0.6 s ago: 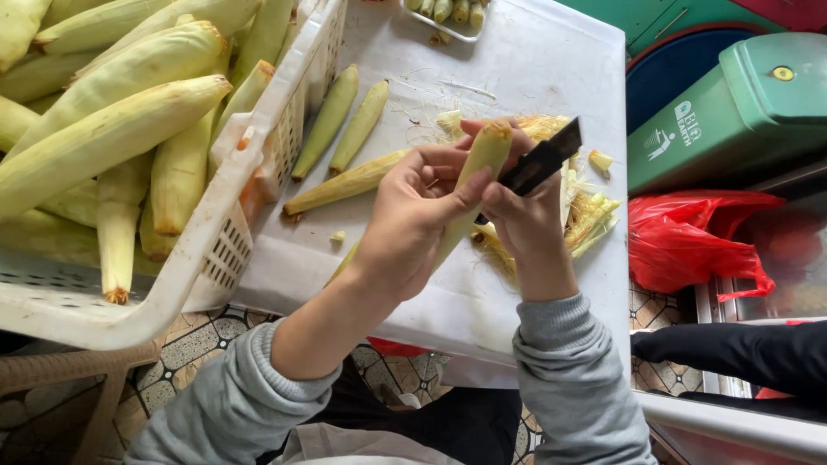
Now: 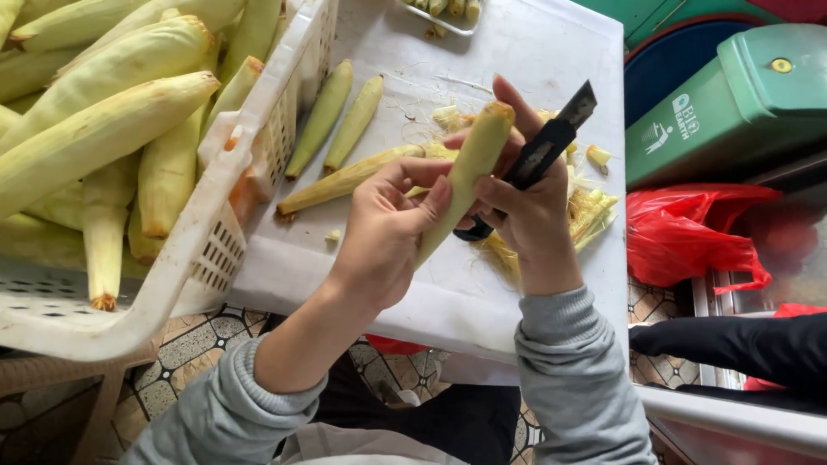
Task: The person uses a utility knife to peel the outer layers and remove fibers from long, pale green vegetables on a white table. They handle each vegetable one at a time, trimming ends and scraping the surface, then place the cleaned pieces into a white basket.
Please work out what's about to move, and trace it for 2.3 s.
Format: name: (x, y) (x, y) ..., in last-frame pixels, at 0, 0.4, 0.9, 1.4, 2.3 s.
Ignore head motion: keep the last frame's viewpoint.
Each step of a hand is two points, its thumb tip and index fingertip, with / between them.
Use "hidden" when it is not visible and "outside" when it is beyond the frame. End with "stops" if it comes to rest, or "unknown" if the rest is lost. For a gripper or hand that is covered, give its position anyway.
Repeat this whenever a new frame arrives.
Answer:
pale green baby corn ear: (463, 183) (480, 207) (390, 291) (407, 286) (478, 286)
black utility knife: (532, 160) (547, 145) (444, 225) (488, 207) (568, 291)
slender yellow-green baby corn ear: (343, 264) (343, 264) (388, 214) (379, 189) (379, 189)
left hand: (449, 184)/(454, 169) (467, 190)/(476, 208) (392, 331)/(401, 260) (409, 281)/(426, 257) (499, 255)/(502, 221)
right hand: (475, 182)/(501, 83) (522, 204)/(482, 127) (410, 203)/(421, 238) (486, 160)/(455, 194) (563, 307)/(557, 290)

